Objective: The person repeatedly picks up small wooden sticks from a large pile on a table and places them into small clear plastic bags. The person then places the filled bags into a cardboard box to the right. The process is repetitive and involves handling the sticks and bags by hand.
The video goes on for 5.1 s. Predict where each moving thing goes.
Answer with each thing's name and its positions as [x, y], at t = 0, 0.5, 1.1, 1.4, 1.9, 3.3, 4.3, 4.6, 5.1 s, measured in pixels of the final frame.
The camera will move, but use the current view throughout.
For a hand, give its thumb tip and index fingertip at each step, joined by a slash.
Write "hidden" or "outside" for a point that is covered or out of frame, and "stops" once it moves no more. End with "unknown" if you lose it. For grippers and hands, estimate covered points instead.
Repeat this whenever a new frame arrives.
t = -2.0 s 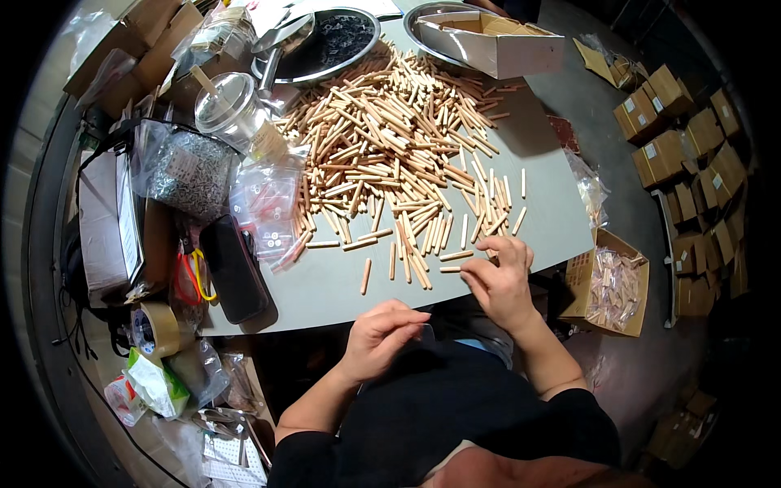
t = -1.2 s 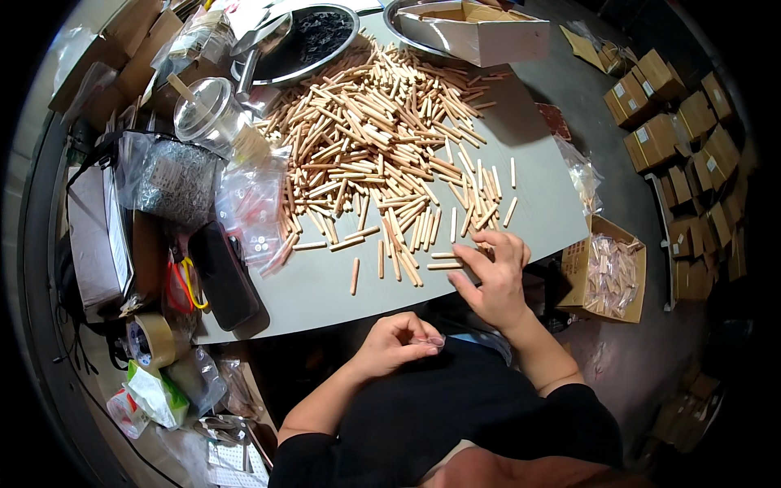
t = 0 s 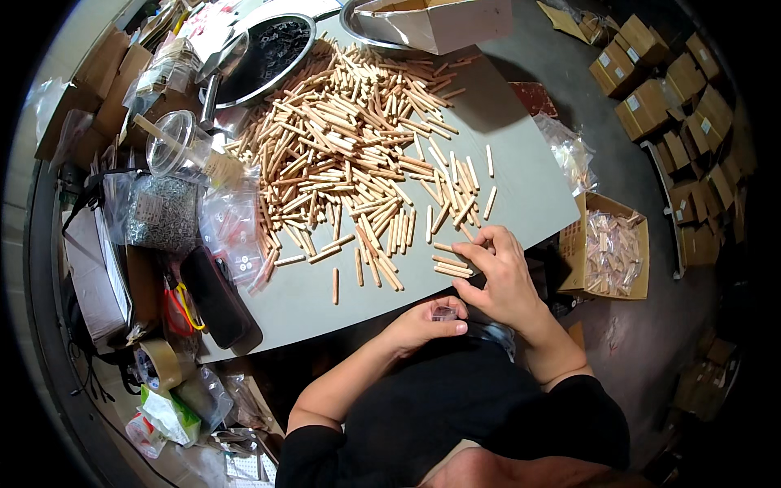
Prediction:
small bunch of wooden sticks: [451, 265] [453, 284] [452, 316] [452, 318] [452, 323] hidden hidden hidden hidden
small clear plastic bag: hidden hidden hidden hidden hidden [406, 331] [463, 298] [459, 299] [461, 322]
small bunch of wooden sticks: hidden hidden hidden hidden hidden [482, 227] [468, 250] [454, 289] [459, 321]
left hand: [467, 329]/[460, 319] [467, 317]/[463, 310] [467, 336]/[461, 303] [451, 321]/[450, 314] [427, 322]/[423, 318] [402, 337]/[410, 325] [483, 311]/[475, 309] [479, 305]/[478, 301] [483, 344]/[486, 321]
right hand: [461, 280]/[460, 250] [466, 293]/[452, 279] [464, 328]/[466, 321] [462, 326]/[466, 313] [473, 323]/[479, 315] [489, 240]/[489, 211] [489, 255]/[477, 237] [471, 297]/[451, 287] [474, 331]/[468, 325]

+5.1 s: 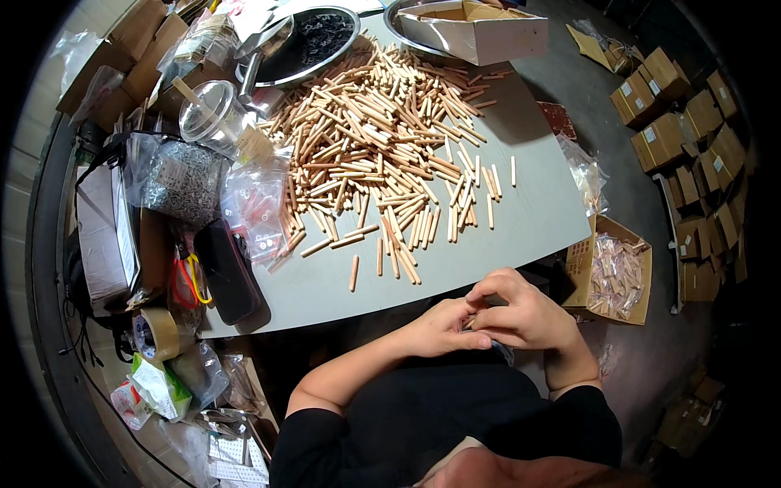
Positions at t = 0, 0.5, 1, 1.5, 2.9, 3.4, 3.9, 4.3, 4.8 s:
small clear plastic bag: [471, 322] [479, 316] [594, 259] hidden hidden hidden hidden hidden hidden
small clear plastic bag: hidden hidden hidden [289, 268] [396, 345] [436, 331] [472, 304] [469, 315] [471, 315]
small bunch of wooden sticks: hidden hidden [490, 182] [490, 182] [495, 173] [517, 191] [483, 271] [467, 312] hidden
left hand: [490, 345]/[494, 324] [473, 315]/[473, 309] [385, 281]/[372, 262] [336, 303]/[310, 277] [401, 346]/[397, 345] [451, 344]/[444, 334] [490, 314]/[486, 310] [489, 330]/[498, 308] [464, 313]/[463, 308]
right hand: [484, 332]/[479, 324] [484, 316]/[491, 309] [591, 280]/[595, 281] [422, 275]/[413, 266] [499, 183]/[505, 173] [528, 210]/[532, 177] [497, 267]/[484, 256] [484, 320]/[479, 311] [476, 317]/[481, 309]

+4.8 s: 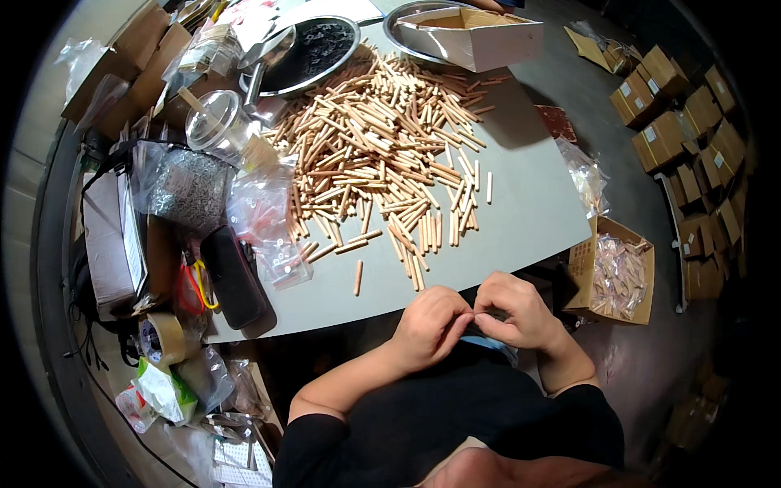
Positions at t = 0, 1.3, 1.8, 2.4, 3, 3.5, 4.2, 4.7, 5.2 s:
small clear plastic bag: hidden [339, 311] [379, 338] [469, 305] [464, 328] [454, 326] [459, 323] hidden hidden
small bunch of wooden sticks: hidden [483, 192] [488, 192] [471, 282] [462, 325] [454, 324] hidden hidden hidden
small clear plastic bag: hidden hidden hidden hidden hidden hidden [277, 273] [279, 270] [320, 292]
left hand: [467, 315]/[465, 311] [334, 323]/[335, 315] [377, 347]/[379, 341] [487, 317]/[481, 314] [481, 348]/[498, 316] [477, 348]/[491, 298] [447, 317]/[443, 310] [346, 305]/[306, 277] [344, 329]/[341, 314]
right hand: [479, 318]/[483, 311] [500, 190]/[481, 169] [499, 185]/[481, 171] [486, 279]/[468, 266] [482, 315]/[471, 307] [472, 333]/[467, 322] [469, 322]/[477, 314] [623, 257]/[629, 260] [486, 203]/[472, 188]

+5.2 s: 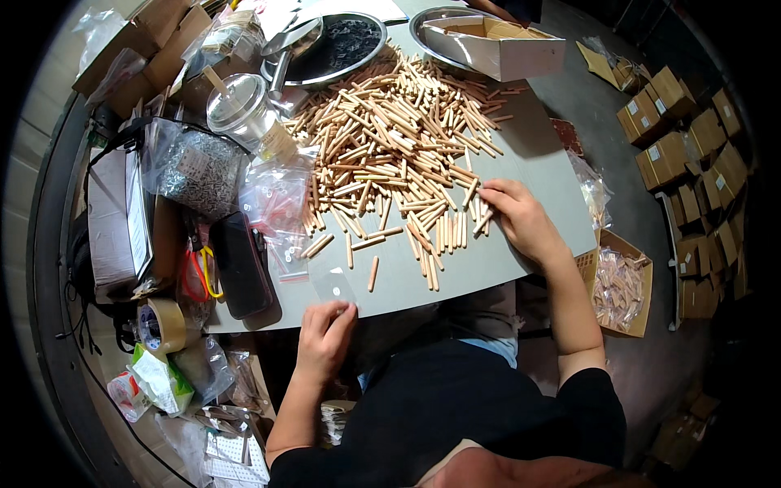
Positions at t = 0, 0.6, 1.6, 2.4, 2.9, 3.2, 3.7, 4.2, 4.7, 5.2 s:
small clear plastic bag: [333, 287] [364, 333] [475, 308] [473, 320] [467, 327] [477, 311] hidden hidden hidden hidden
small bunch of wooden sticks: [481, 212] [532, 227] [486, 266] [470, 319] [474, 314] [475, 311] hidden hidden hidden hidden
small clear plastic bag: hidden hidden hidden hidden [286, 265] [286, 265] [314, 265] [327, 303] [380, 341] [464, 315]
small bunch of wooden sticks: hidden hidden hidden hidden [476, 213] [476, 213] [476, 213] [478, 222] [482, 206] [495, 245]
left hand: [352, 326]/[351, 311] [368, 332]/[362, 335] [494, 321]/[486, 318] [487, 335]/[494, 311] [459, 323]/[460, 318] [427, 313]/[418, 299] [357, 312]/[331, 278] [341, 326]/[345, 311] [385, 342]/[376, 341] [478, 330]/[470, 327]
right hand: [499, 208]/[487, 193] [541, 229]/[541, 217] [503, 264]/[487, 254] [485, 325]/[481, 316] [471, 328]/[473, 319] [497, 318]/[507, 315] [612, 257]/[617, 255] [488, 222]/[477, 210] [498, 212]/[500, 206] [507, 245]/[496, 234]

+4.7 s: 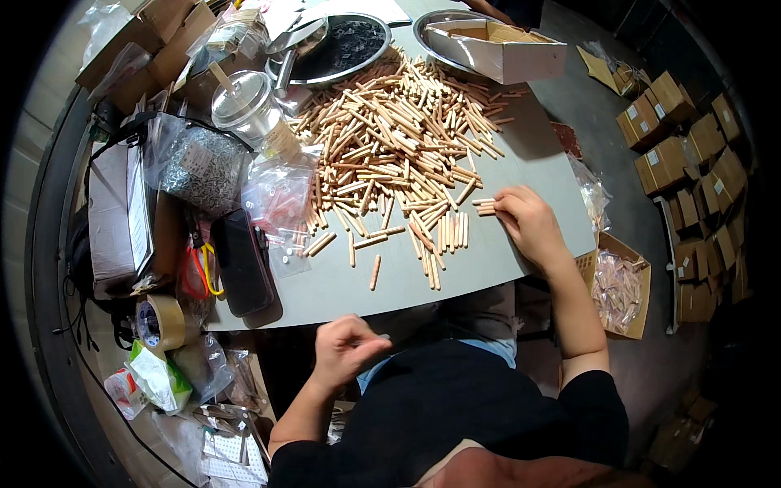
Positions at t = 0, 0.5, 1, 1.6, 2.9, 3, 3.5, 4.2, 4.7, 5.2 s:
small clear plastic bag: [382, 339] [465, 315] [474, 312] [473, 319] hidden hidden hidden hidden hidden hidden
small bunch of wooden sticks: [484, 206] [497, 245] [489, 275] [476, 318] hidden hidden hidden hidden hidden hidden
small clear plastic bag: hidden hidden hidden hidden [325, 294] [336, 305] [411, 340] [460, 310] [461, 327] [471, 320]
small bunch of wooden sticks: [455, 231] [455, 231] [455, 231] [455, 231] [455, 231] [454, 235] [463, 252] [460, 304] [461, 324] [468, 316]
left hand: [386, 341]/[377, 340] [479, 331]/[470, 327] [483, 322]/[489, 312] [479, 326]/[476, 306] [355, 321]/[342, 306] [353, 321]/[351, 314] [418, 346]/[405, 346] [476, 317]/[475, 316] [485, 344]/[493, 313] [468, 328]/[466, 307]
right hand: [500, 214]/[502, 208] [508, 246]/[497, 234] [483, 315]/[467, 305] [482, 328]/[488, 319] [499, 241]/[492, 228] [468, 237]/[452, 225] [476, 249]/[461, 238] [474, 304]/[458, 290] [473, 339]/[471, 328] [476, 326]/[482, 321]

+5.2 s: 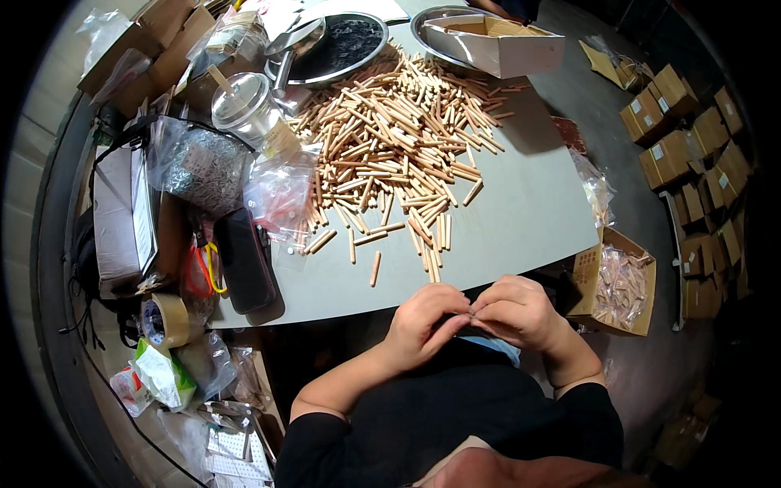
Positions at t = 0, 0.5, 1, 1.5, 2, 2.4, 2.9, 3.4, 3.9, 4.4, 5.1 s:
small clear plastic bag: hidden hidden [309, 285] [364, 324] [422, 335] [459, 307] [456, 313] [457, 321] [451, 324] [465, 313] hidden
small bunch of wooden sticks: [442, 231] [442, 231] [442, 231] [449, 242] [446, 265] [453, 289] [453, 307] [458, 317] [451, 322] hidden hidden
left hand: [468, 323]/[466, 303] [445, 309]/[442, 297] [340, 303]/[309, 281] [362, 331]/[362, 322] [436, 340]/[437, 344] [472, 313]/[471, 315] [477, 322]/[484, 304] [479, 337]/[477, 325] [471, 343]/[487, 308] [459, 313]/[455, 310] [280, 208]/[268, 199]
right hand: [477, 322]/[482, 316] [487, 318]/[496, 312] [597, 261]/[601, 255] [459, 242]/[446, 231] [458, 260]/[450, 250] [466, 288]/[456, 276] [462, 310]/[451, 299] [482, 315]/[470, 308] [471, 331]/[466, 320] [466, 315]/[472, 307] [621, 287]/[629, 286]

